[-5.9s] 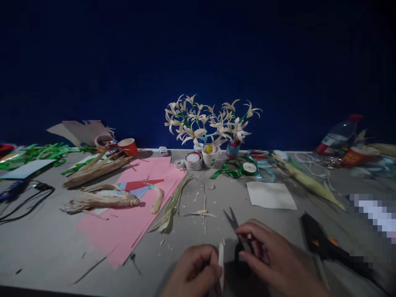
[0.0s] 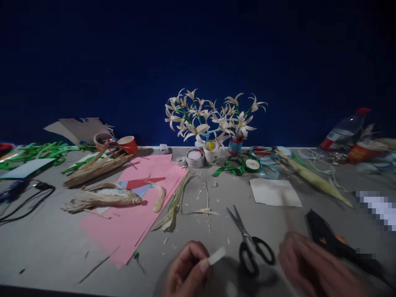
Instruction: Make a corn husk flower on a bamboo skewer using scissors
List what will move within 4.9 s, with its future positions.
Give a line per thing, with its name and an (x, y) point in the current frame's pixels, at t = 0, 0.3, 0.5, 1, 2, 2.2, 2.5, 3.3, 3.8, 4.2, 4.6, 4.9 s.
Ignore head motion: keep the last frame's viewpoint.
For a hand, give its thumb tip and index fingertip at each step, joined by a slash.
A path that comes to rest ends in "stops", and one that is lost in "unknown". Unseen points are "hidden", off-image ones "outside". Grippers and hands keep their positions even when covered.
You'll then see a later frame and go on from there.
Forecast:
small pale corn husk strip: hidden (229, 261) (233, 266) (237, 270) (247, 267) (249, 267) (243, 262) hidden hidden (261, 261) (250, 262) (252, 261)
bamboo skewer: (288, 214) (254, 223) (266, 235) stops
right hand: (282, 237)/(283, 269) (257, 236)/(252, 221) (246, 269)/(238, 268) (245, 263)/(246, 277) (259, 262)/(261, 277) (255, 262)/(256, 276) (254, 266)/(254, 279) unknown

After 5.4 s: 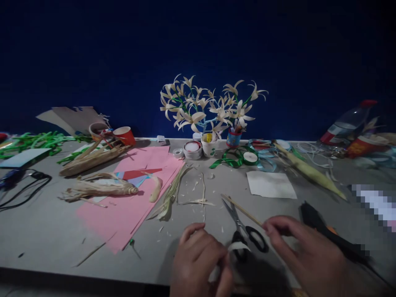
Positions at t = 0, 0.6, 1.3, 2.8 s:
small pale corn husk strip: (239, 246) (244, 247) (235, 244) (238, 258)
left hand: (219, 255)/(226, 266) (223, 255)/(229, 269) (218, 253)/(223, 268) (220, 260)/(225, 274)
right hand: (263, 233)/(261, 235) (260, 240)/(256, 245) (262, 237)/(261, 242) (252, 259)/(233, 256)

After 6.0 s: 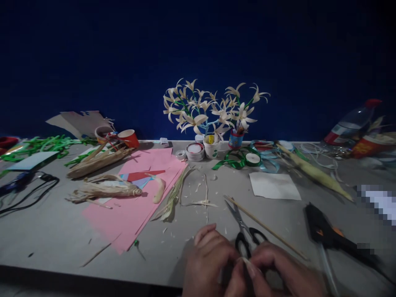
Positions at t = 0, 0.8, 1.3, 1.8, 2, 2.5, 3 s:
small pale corn husk strip: (245, 261) (244, 261) (248, 257) (244, 253) (238, 254) (242, 251) (239, 259)
left hand: (231, 262)/(237, 269) (229, 257)/(238, 269) (230, 261)/(238, 272) (224, 259)/(232, 266) (225, 258)/(233, 268) (219, 252)/(229, 265) (232, 260)/(228, 267)

